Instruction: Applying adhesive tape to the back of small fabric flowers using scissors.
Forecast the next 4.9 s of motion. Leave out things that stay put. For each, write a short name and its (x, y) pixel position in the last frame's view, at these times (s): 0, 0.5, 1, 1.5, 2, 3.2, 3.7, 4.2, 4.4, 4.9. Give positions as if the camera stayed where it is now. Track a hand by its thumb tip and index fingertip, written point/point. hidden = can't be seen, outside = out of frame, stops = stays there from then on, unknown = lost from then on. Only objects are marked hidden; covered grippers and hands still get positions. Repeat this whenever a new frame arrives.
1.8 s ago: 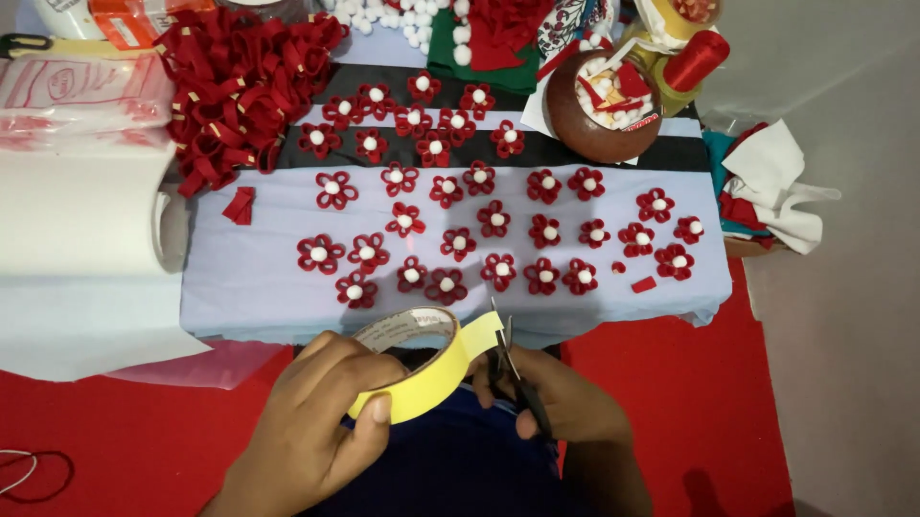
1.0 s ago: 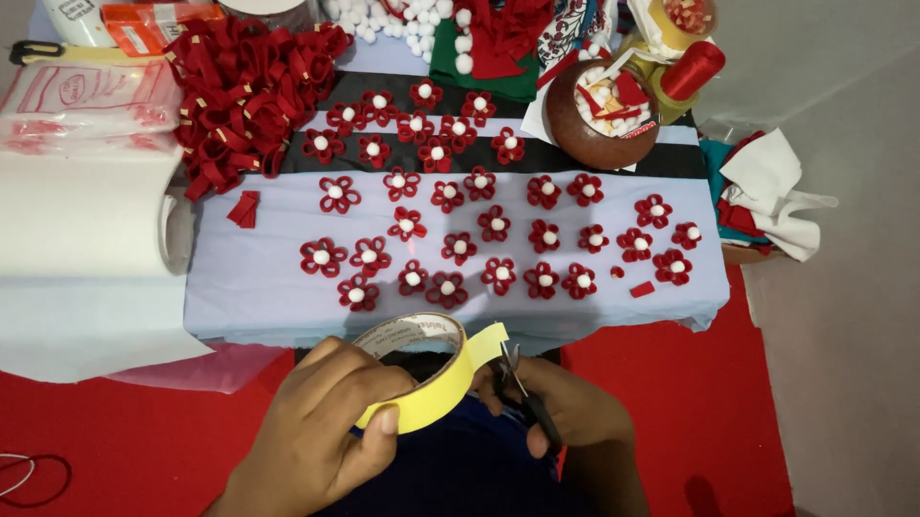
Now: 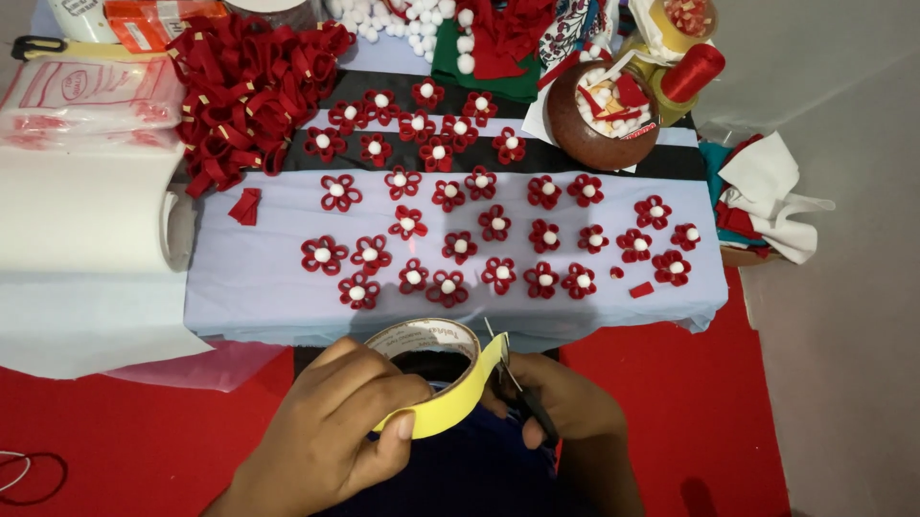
yellow tape roll: (423, 376) (422, 370) (413, 368) (295, 277) (229, 277) (237, 278) stops
black-handled scissors: (515, 383) (510, 377) (515, 376) (520, 361) (503, 375) (531, 367) (653, 280) (694, 306) (593, 313) (565, 308)
small red felt strip: (641, 290) (641, 290) (641, 290) (641, 290) (641, 290) (641, 290) (643, 289) (645, 287) (524, 323) (497, 322)
small piece of yellow tape: hidden hidden hidden (508, 314) (482, 333) (454, 314) (452, 301) (467, 303) (487, 290) (476, 298)
left hand: (413, 415)/(428, 395) (413, 411)/(428, 394) (400, 407)/(416, 388) (298, 317)/(300, 302) (255, 303)/(254, 307) (442, 321)/(444, 317) (443, 338)/(444, 303) (457, 335)/(460, 305) (481, 326)/(479, 295) (481, 338)/(468, 304)
right hand: (538, 437)/(491, 406) (533, 425)/(490, 408) (535, 423)/(504, 405) (530, 409)/(510, 394) (495, 416)/(498, 400) (513, 422)/(541, 373) (644, 294)/(645, 294) (659, 298)/(659, 298) (545, 324)/(544, 332) (505, 331)/(506, 335)

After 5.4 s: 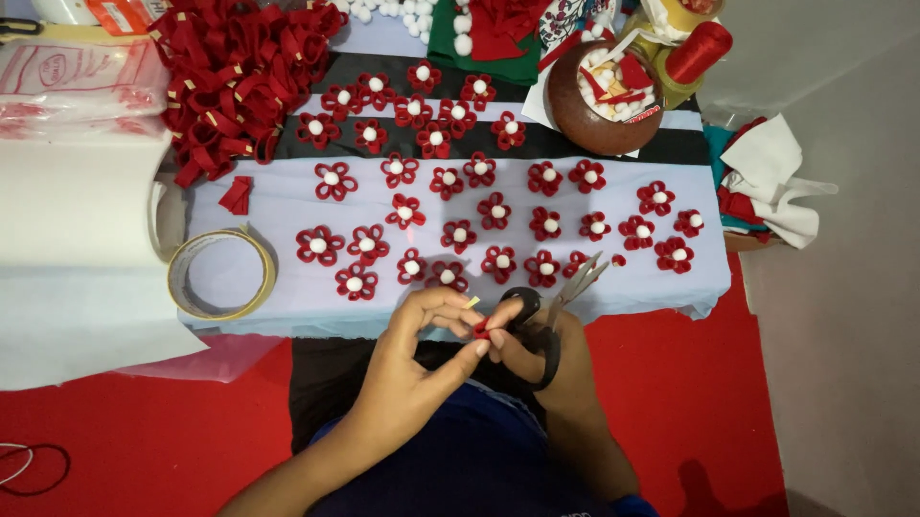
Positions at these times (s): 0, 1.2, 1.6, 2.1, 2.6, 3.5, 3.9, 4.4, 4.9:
black-handled scissors: (552, 309) (560, 310) (561, 312) (562, 323) (555, 333) (551, 341) (549, 342) (582, 339) (606, 340)
small red felt strip: (482, 330) (485, 337) (485, 339) (472, 327) (474, 329) (477, 329) (478, 335) (509, 326) (548, 311)
small piece of yellow tape: (473, 302) (480, 311) (482, 320) (486, 332) (487, 331) hidden hidden hidden hidden
left hand: (481, 345)/(464, 304) (481, 345)/(470, 310) (483, 350)/(480, 312) (469, 333)/(452, 305) (471, 338)/(450, 313) (474, 339)/(449, 332) (468, 336)/(448, 341) (485, 337)/(489, 323) (538, 311)/(538, 300)
right hand: (490, 330)/(489, 334) (497, 321)/(495, 309) (499, 316)/(500, 325) (489, 334)/(494, 333) (488, 336)/(497, 334) (486, 326)/(488, 328) (483, 338)/(488, 341) (518, 327)/(521, 336) (555, 319)/(554, 319)

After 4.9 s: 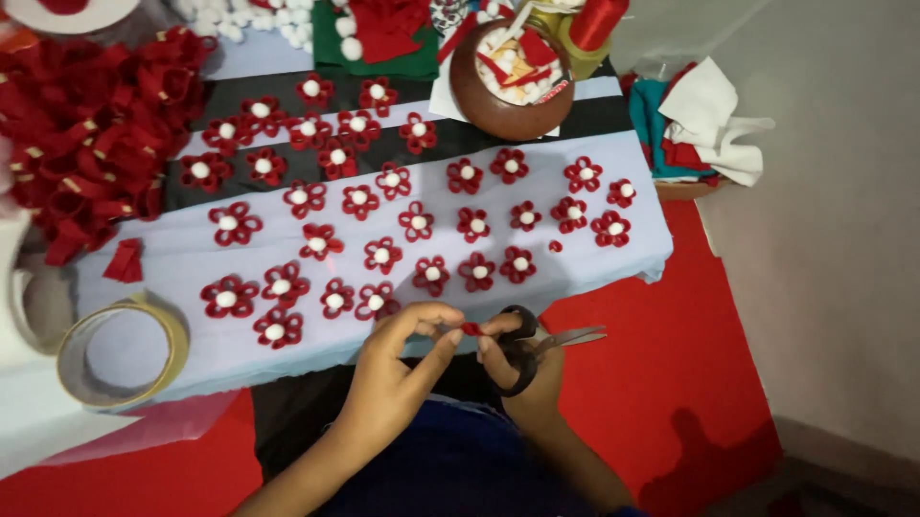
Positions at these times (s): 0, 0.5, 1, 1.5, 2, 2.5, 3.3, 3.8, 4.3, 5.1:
yellow tape roll: (124, 355) (124, 355) (124, 355) (124, 355) (124, 355) (124, 355) (124, 355) (114, 348) (215, 386) (375, 430)
black-handled scissors: (538, 346) (556, 347) (618, 285) (617, 276) (583, 256) (581, 245) (597, 254) (574, 297) (474, 353) (494, 398)
small red felt strip: (471, 329) (491, 322) (590, 258) (567, 259) (569, 258) (564, 250) stops
left hand: (457, 334)/(459, 320) (474, 329)/(490, 314) (432, 352)/(443, 337) (413, 351)/(424, 339) (414, 353)/(425, 345) (410, 353)/(421, 346) (386, 359)/(397, 348) (181, 343)/(127, 343) (219, 449)/(200, 454) (398, 503)/(364, 429)
right hand: (483, 335)/(483, 333) (502, 330)/(504, 330) (595, 268)/(598, 270) (589, 270)/(596, 264) (562, 266)/(570, 254) (555, 259)/(573, 262) (573, 263)/(585, 245) (594, 331)/(524, 328) (432, 395)/(416, 355) (419, 432)/(433, 427)

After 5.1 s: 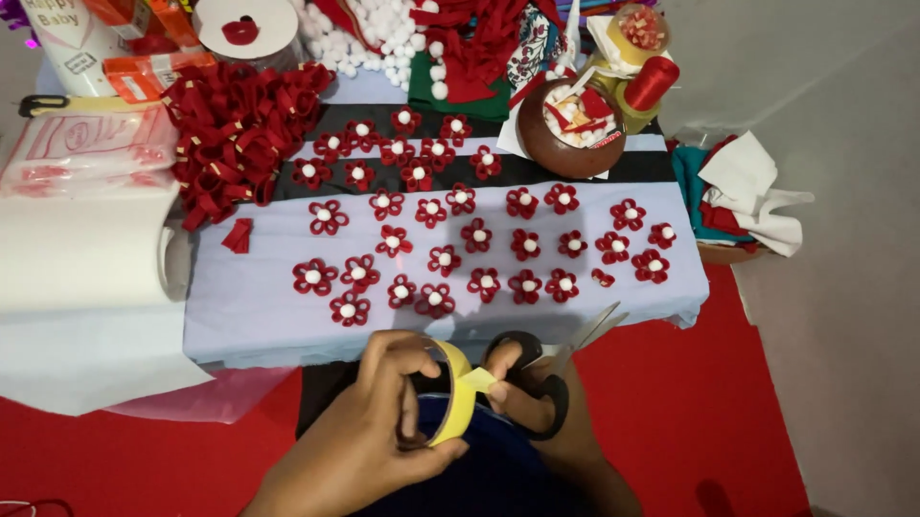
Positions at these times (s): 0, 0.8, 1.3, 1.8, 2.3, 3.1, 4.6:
yellow tape roll: (438, 393) (410, 400) (400, 399) (402, 403) (398, 406) (379, 405) (383, 387)
black-handled scissors: (553, 366) (549, 351) (500, 401) (503, 405) (501, 404) (523, 406) (533, 367)
left hand: (456, 454)/(438, 380) (427, 436)/(451, 364) (420, 429)/(447, 350) (419, 438)/(449, 358) (416, 442)/(450, 359) (392, 441)/(454, 365) (392, 421)/(464, 358)
right hand: (487, 385)/(496, 387) (521, 386)/(479, 345) (499, 451)/(473, 426) (509, 450)/(486, 436) (509, 451)/(494, 442) (556, 461)/(535, 433) (551, 414)/(575, 375)

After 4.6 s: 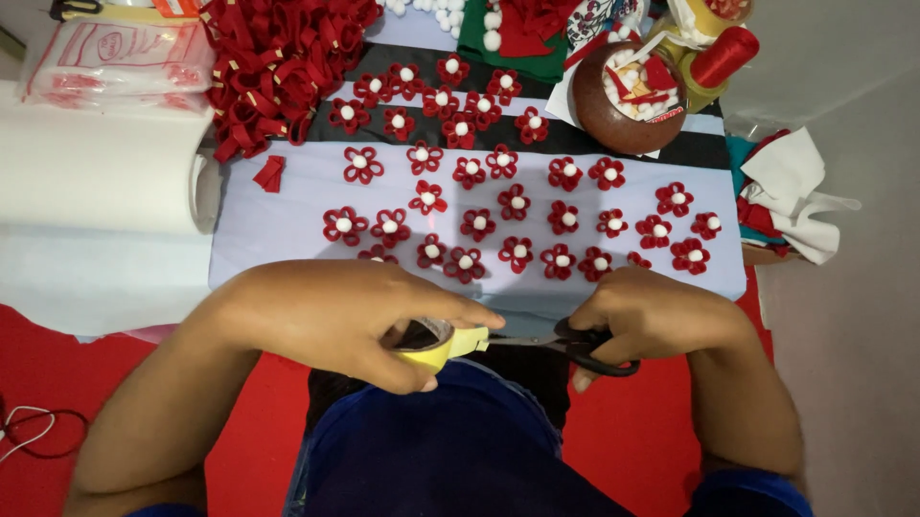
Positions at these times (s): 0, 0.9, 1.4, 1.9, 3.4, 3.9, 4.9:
yellow tape roll: (418, 346) (233, 252) (262, 252) stops
black-handled scissors: (563, 345) (550, 360) (551, 355) (545, 359) (565, 286) (562, 280) (565, 299)
small red felt strip: hidden (260, 178) (262, 173) (268, 169) (500, 311) (505, 315) (495, 304)
small piece of yellow tape: (482, 345) (532, 308) (534, 306) (525, 308) (618, 218) (607, 204) (625, 243)
left hand: (425, 382)/(502, 327) (276, 274)/(291, 204) (260, 185)/(238, 177) (263, 163)/(239, 171) (497, 319)/(491, 308) (499, 325)/(499, 315) (492, 314)/(486, 302)
right hand: (578, 394)/(607, 358) (566, 399)/(525, 404) (569, 394)/(527, 404) (565, 396)/(522, 406) (506, 302)/(504, 308) (503, 299)/(500, 319) (504, 308)/(497, 311)

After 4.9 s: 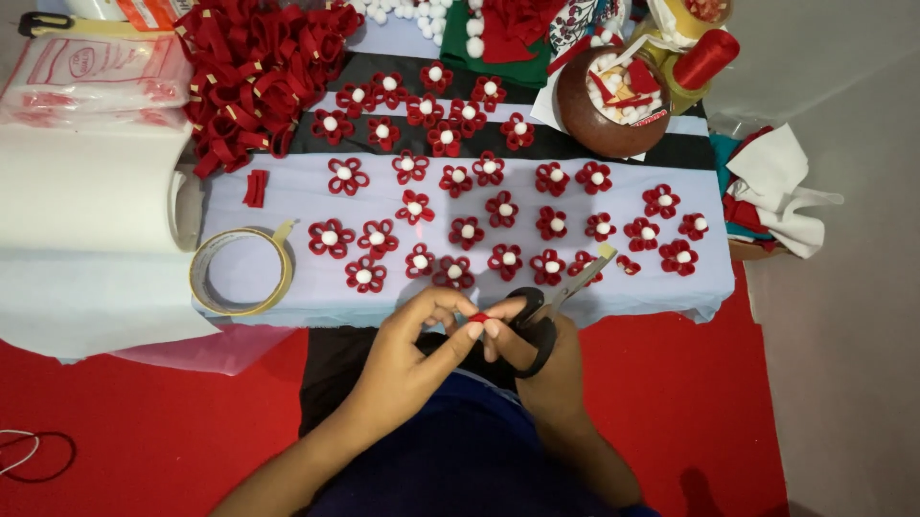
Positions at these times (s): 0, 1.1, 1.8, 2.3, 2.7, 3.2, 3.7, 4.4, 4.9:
black-handled scissors: (549, 309) (529, 360) (525, 348) (528, 344) (561, 343) (564, 340) (566, 360) (556, 366) (605, 345)
small red felt strip: (479, 317) (467, 327) (467, 324) (462, 320) (466, 319) (487, 345) (492, 351) (491, 347) (529, 330)
small piece of yellow tape: (607, 251) (478, 328) (477, 327) (471, 323) (475, 322) hidden hidden hidden hidden
left hand: (476, 327)/(470, 315) (466, 335)/(462, 330) (466, 334)/(465, 324) (463, 328)/(459, 321) (466, 327)/(462, 323) (485, 352)/(480, 347) (489, 356)/(483, 354) (486, 352)/(480, 347) (490, 334)/(499, 317)
right hand: (488, 320)/(481, 323) (516, 399)/(528, 388) (512, 384)/(540, 370) (514, 374)/(561, 364) (528, 358)/(535, 338) (497, 343)/(504, 345) (506, 341)/(514, 322) (498, 349)/(499, 341) (537, 329)/(540, 336)

